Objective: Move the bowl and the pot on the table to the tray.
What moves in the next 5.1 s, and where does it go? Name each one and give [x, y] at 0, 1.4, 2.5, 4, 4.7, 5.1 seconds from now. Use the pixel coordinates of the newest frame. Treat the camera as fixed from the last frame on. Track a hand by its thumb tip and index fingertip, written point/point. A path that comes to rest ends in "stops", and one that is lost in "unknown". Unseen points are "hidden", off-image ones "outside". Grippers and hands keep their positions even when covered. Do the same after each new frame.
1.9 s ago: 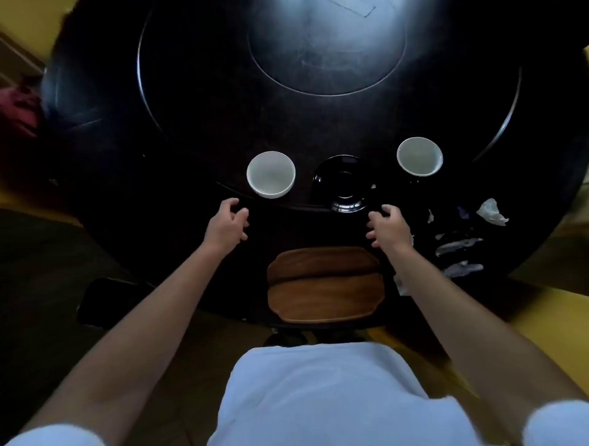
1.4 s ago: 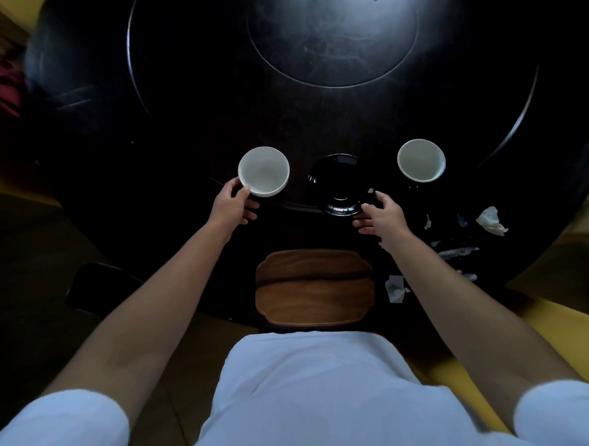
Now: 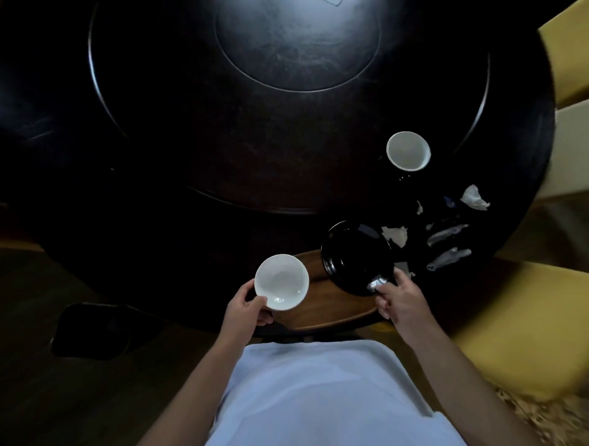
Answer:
black saucer: [357, 257] [349, 267] [344, 277] stops
black cup with white interior: [408, 154] [408, 154] [408, 154] [409, 166] [380, 240] [366, 258]
left hand: [262, 299]/[259, 281] [268, 299]/[258, 276] [283, 207]/[270, 181] [309, 207]/[286, 179] [303, 207]/[284, 181] [303, 208]/[284, 180]
right hand: [376, 286]/[377, 271] [369, 292]/[377, 283] [412, 201]/[411, 202] [425, 174]/[413, 191] [401, 257]/[389, 276] [384, 273]/[373, 292]

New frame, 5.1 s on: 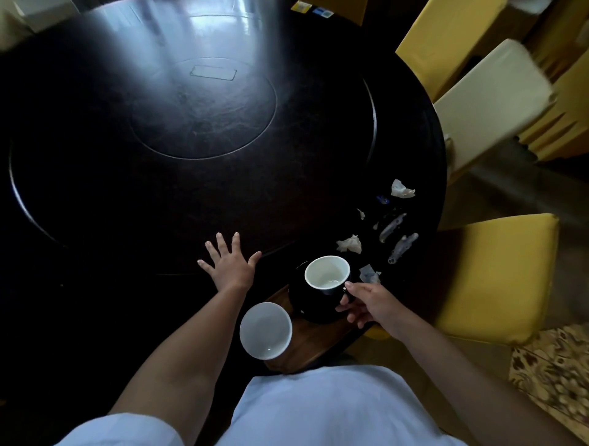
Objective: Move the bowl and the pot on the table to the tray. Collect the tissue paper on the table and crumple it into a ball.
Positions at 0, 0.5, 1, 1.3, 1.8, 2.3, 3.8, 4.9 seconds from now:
crumpled white tissue: [350, 245] [350, 245] [350, 245] [350, 245] [350, 245] [353, 244] [362, 216] [358, 219]
translucent plastic wrapper: [369, 275] [369, 275] [369, 275] [369, 275] [369, 276] [366, 279] [372, 202] [395, 192]
left hand: [259, 252]/[234, 234] [259, 252]/[235, 234] [259, 253]/[234, 235] [259, 252]/[233, 235] [270, 241]/[262, 224] [354, 246]/[355, 223] [364, 213]/[360, 214] [353, 214]/[355, 215]
right hand: [346, 283]/[343, 303] [344, 293]/[340, 307] [348, 300]/[345, 310] [347, 301]/[347, 310] [372, 273]/[373, 263] [373, 275]/[370, 267] [384, 196]/[380, 195] [401, 193]/[405, 183]

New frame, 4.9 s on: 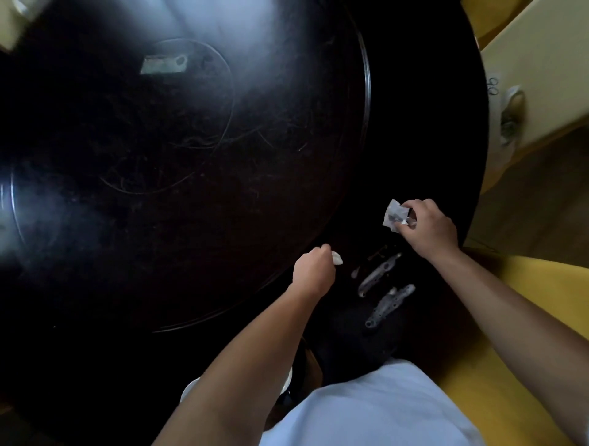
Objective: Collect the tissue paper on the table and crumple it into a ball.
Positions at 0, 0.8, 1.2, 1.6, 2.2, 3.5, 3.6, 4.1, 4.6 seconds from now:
crumpled white tissue: [336, 258] [269, 262] [173, 321] outside outside [241, 418] stops
crumpled white tissue: [405, 219] [372, 212] [306, 243] [210, 360] outside [249, 417] [249, 416] [243, 418] hidden
translucent plastic wrapper: [395, 215] [363, 218] [297, 253] [202, 370] outside [254, 426] [254, 426] [249, 422] [243, 414]
blue candy wrapper: hidden [370, 238] [309, 278] [223, 398] outside hidden hidden [251, 443] [247, 440]
left hand: [322, 260]/[327, 259] [279, 266]/[272, 264] [178, 330]/[176, 320] outside outside [238, 431]/[233, 428] [240, 432]/[232, 427] [239, 439]/[235, 430] [238, 437]/[234, 428]
right hand: [397, 224]/[407, 207] [364, 219]/[377, 220] [295, 255]/[311, 253] [199, 381]/[221, 369] outside [251, 430]/[255, 415] [250, 429]/[254, 414] [243, 431]/[245, 411] [242, 434]/[237, 404]

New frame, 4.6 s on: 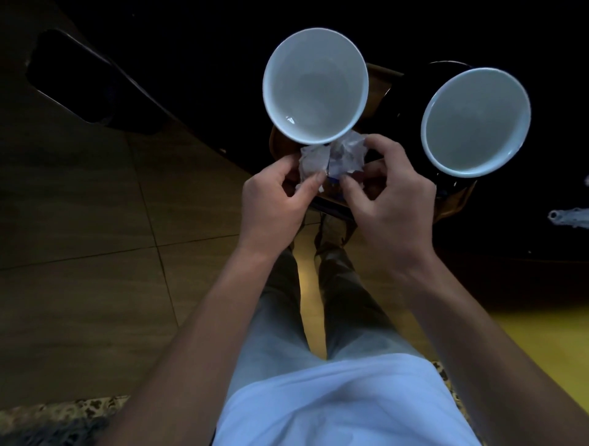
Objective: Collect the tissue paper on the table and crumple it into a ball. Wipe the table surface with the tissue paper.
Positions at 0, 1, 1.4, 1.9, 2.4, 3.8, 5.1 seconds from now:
crumpled white tissue: [314, 163] [302, 168] [387, 163] outside outside outside [584, 157]
translucent plastic wrapper: [347, 154] [349, 151] [368, 148] stops
left hand: [321, 171]/[314, 158] [301, 178]/[287, 156] [377, 179]/[364, 134] outside outside outside outside
right hand: [340, 171]/[365, 133] [363, 178]/[371, 146] [407, 170]/[397, 158] outside outside outside outside

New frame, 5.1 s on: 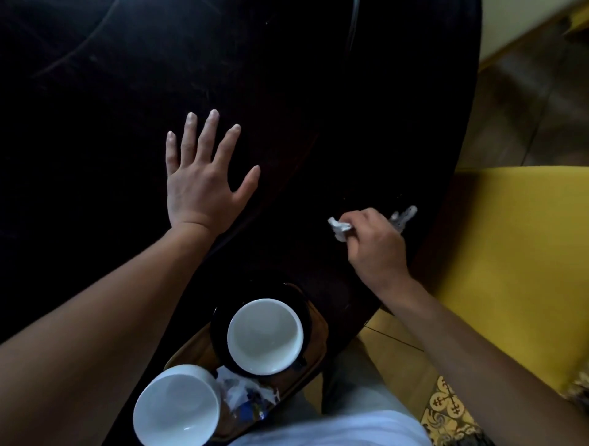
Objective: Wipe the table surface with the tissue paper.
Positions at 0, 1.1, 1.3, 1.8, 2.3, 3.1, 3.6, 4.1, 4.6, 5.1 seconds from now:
crumpled white tissue: [340, 228] [322, 248] [352, 204] [345, 213] [359, 208] [387, 194] [354, 205] [377, 202] [336, 213] [373, 163]
right hand: [354, 234]/[345, 223] [333, 252]/[327, 246] [358, 207]/[358, 201] [352, 216]/[351, 211] [367, 212]/[365, 204] [394, 197]/[397, 197] [358, 207]/[358, 208] [383, 205]/[384, 206] [345, 220]/[342, 213] [383, 162]/[379, 154]

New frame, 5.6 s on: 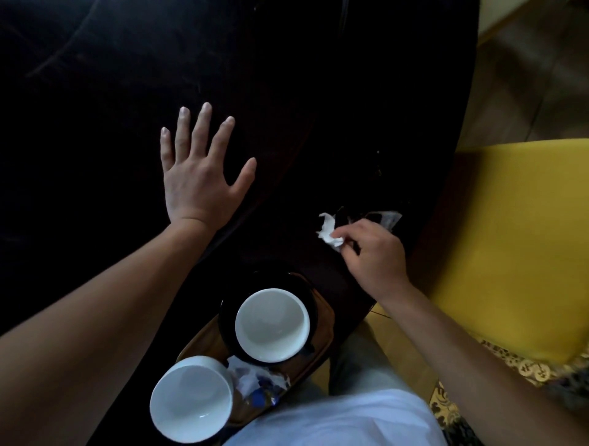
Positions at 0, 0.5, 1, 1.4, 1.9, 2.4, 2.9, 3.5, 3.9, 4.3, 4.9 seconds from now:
crumpled white tissue: [330, 233] [387, 136] [335, 244] [384, 148] [353, 199] [344, 212] [330, 239] [326, 231] [331, 231] [415, 197] [409, 205]
right hand: [343, 243]/[338, 234] [394, 139]/[393, 134] [353, 253]/[343, 245] [392, 148]/[390, 143] [374, 205]/[361, 197] [359, 217]/[350, 210] [344, 237]/[335, 237] [344, 234]/[334, 229] [351, 236]/[340, 230] [419, 204]/[420, 201] [413, 209]/[414, 209]

